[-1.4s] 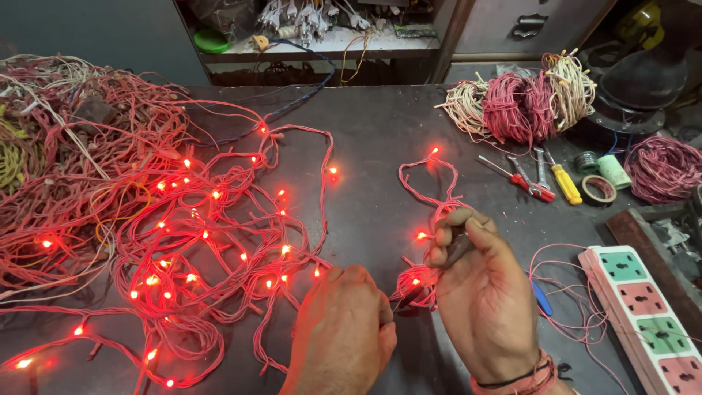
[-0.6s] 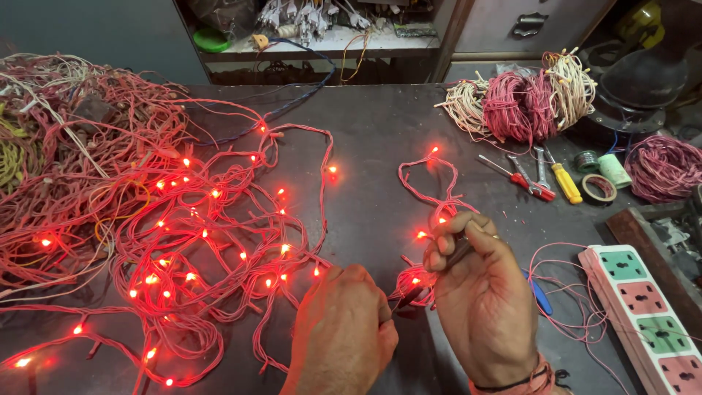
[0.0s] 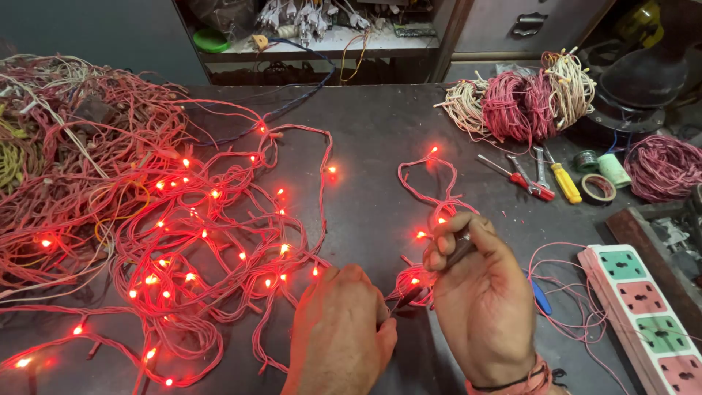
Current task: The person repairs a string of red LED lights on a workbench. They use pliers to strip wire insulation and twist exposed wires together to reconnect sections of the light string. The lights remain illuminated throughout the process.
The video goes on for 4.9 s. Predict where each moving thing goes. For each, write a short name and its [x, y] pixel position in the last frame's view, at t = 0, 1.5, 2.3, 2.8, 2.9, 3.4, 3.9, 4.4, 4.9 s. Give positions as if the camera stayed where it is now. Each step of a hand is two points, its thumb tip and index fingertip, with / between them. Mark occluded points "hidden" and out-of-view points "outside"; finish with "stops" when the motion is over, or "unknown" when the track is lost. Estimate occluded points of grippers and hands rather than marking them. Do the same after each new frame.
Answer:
left hand: [385, 330]/[380, 322] [373, 312]/[370, 305] [376, 321]/[375, 313] [377, 326]/[377, 313] [376, 327]/[376, 312] [376, 321]/[374, 313] [376, 326]/[375, 318] stops

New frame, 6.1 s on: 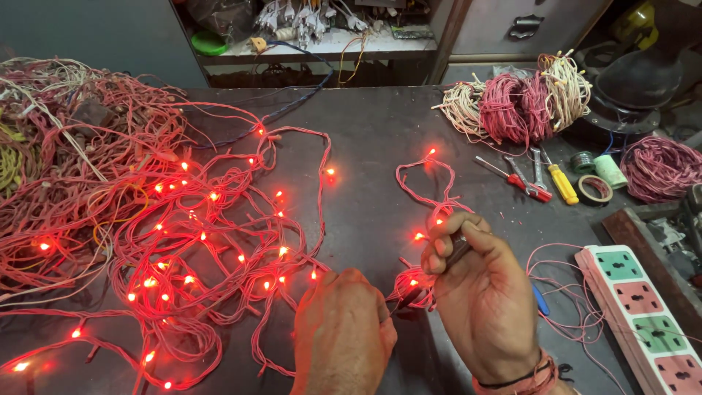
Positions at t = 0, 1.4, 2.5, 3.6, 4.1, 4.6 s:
slim dark pointed hand tool: [448, 261] [450, 259] [448, 264] [456, 261] [469, 256] [499, 261]
left hand: [376, 330]/[377, 319] [375, 323]/[374, 315] [376, 326]/[375, 318] [377, 323]/[370, 316] [381, 306]/[373, 310] [376, 287]/[366, 276]
right hand: [476, 230]/[453, 231] [478, 230]/[453, 233] [481, 236]/[458, 235] [491, 232]/[465, 234] [518, 218]/[489, 228] [469, 213]/[462, 218]

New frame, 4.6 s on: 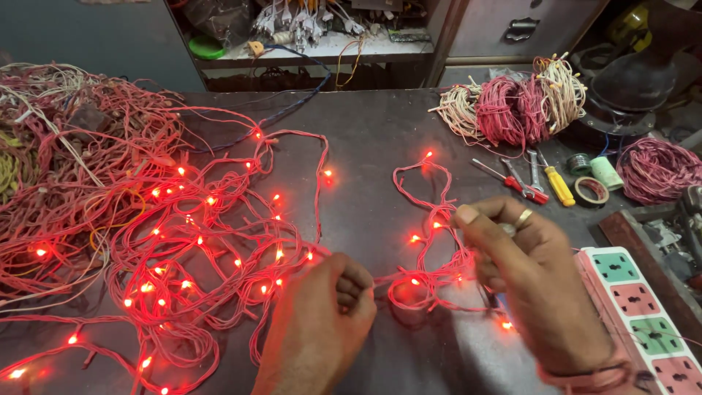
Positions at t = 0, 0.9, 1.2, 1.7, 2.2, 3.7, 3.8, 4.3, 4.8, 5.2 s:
slim dark pointed hand tool: [496, 263] [493, 247] [479, 261] [455, 285] [431, 309] [419, 322] [420, 321] [472, 275] [436, 294] [443, 297]
left hand: [374, 290]/[364, 280] [354, 292]/[352, 281] [333, 334]/[333, 319] [259, 281]/[245, 260] [345, 339]/[330, 320] [373, 328]/[371, 320] stops
right hand: [466, 216]/[458, 221] [462, 229]/[463, 199] [445, 251]/[442, 220] [424, 289]/[407, 265] [395, 317]/[361, 285] [401, 332]/[404, 322] [398, 336]/[404, 324] [533, 236]/[496, 266] [484, 260]/[459, 286] [482, 263]/[461, 292]

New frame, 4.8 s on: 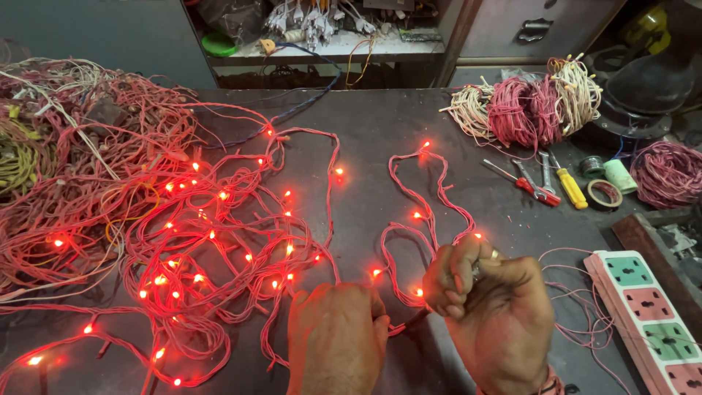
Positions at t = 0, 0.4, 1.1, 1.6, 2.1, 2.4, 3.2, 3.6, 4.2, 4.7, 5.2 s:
right hand: [496, 260]/[470, 286] [494, 264]/[473, 293] [493, 272]/[467, 301] [494, 272]/[469, 299] [495, 271]/[470, 299] [488, 269]/[463, 294] [473, 254]/[450, 264] [479, 254]/[455, 267] [474, 259]/[452, 277] [478, 256]/[456, 269] [488, 257]/[464, 274]

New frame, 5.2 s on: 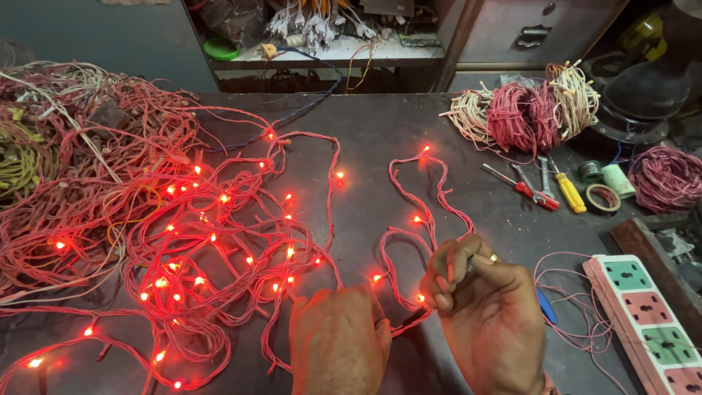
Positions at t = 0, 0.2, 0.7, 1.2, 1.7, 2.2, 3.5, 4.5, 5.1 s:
slim dark pointed hand tool: [448, 294] [447, 294] [447, 293] [445, 291] [519, 253] hidden hidden [448, 314] [438, 335]
left hand: [383, 328]/[376, 319] [384, 328]/[376, 322] [384, 327]/[376, 321] [384, 326]/[375, 320] [383, 323]/[378, 316] [389, 313]/[383, 304] [401, 324]/[384, 290] [384, 352]/[382, 347] [396, 343]/[386, 331]
right hand: [487, 261]/[464, 277] [485, 262]/[464, 280] [483, 262]/[464, 279] [479, 263]/[459, 282] [597, 203]/[562, 224] [535, 210]/[519, 226] [456, 308]/[472, 306] [428, 335]/[420, 322] [431, 348]/[414, 338]

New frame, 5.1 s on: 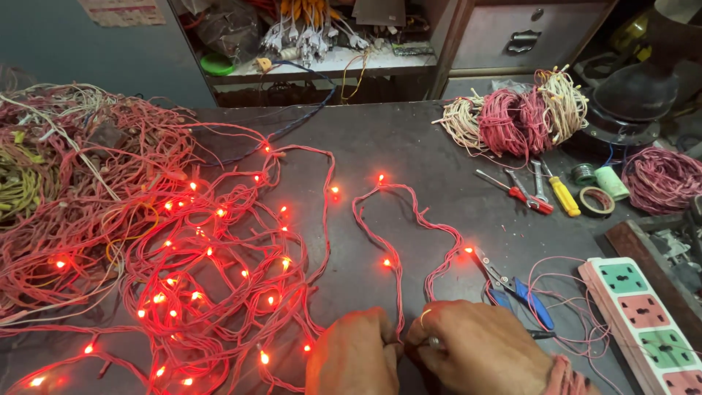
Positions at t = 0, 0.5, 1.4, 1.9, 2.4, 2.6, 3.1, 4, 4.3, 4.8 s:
slim dark pointed hand tool: [435, 342] [431, 343] [460, 308] [461, 290] [440, 302] stops
left hand: [394, 352]/[384, 340] [389, 346]/[385, 340] [408, 349]/[384, 347] [411, 358]/[384, 351] stops
right hand: [429, 356]/[412, 346] [418, 357]/[409, 346] [421, 315]/[425, 309] [503, 248]/[472, 277] [479, 271]/[453, 297] [475, 272]/[451, 297] [469, 273]/[447, 300] [474, 267]/[454, 296] stops

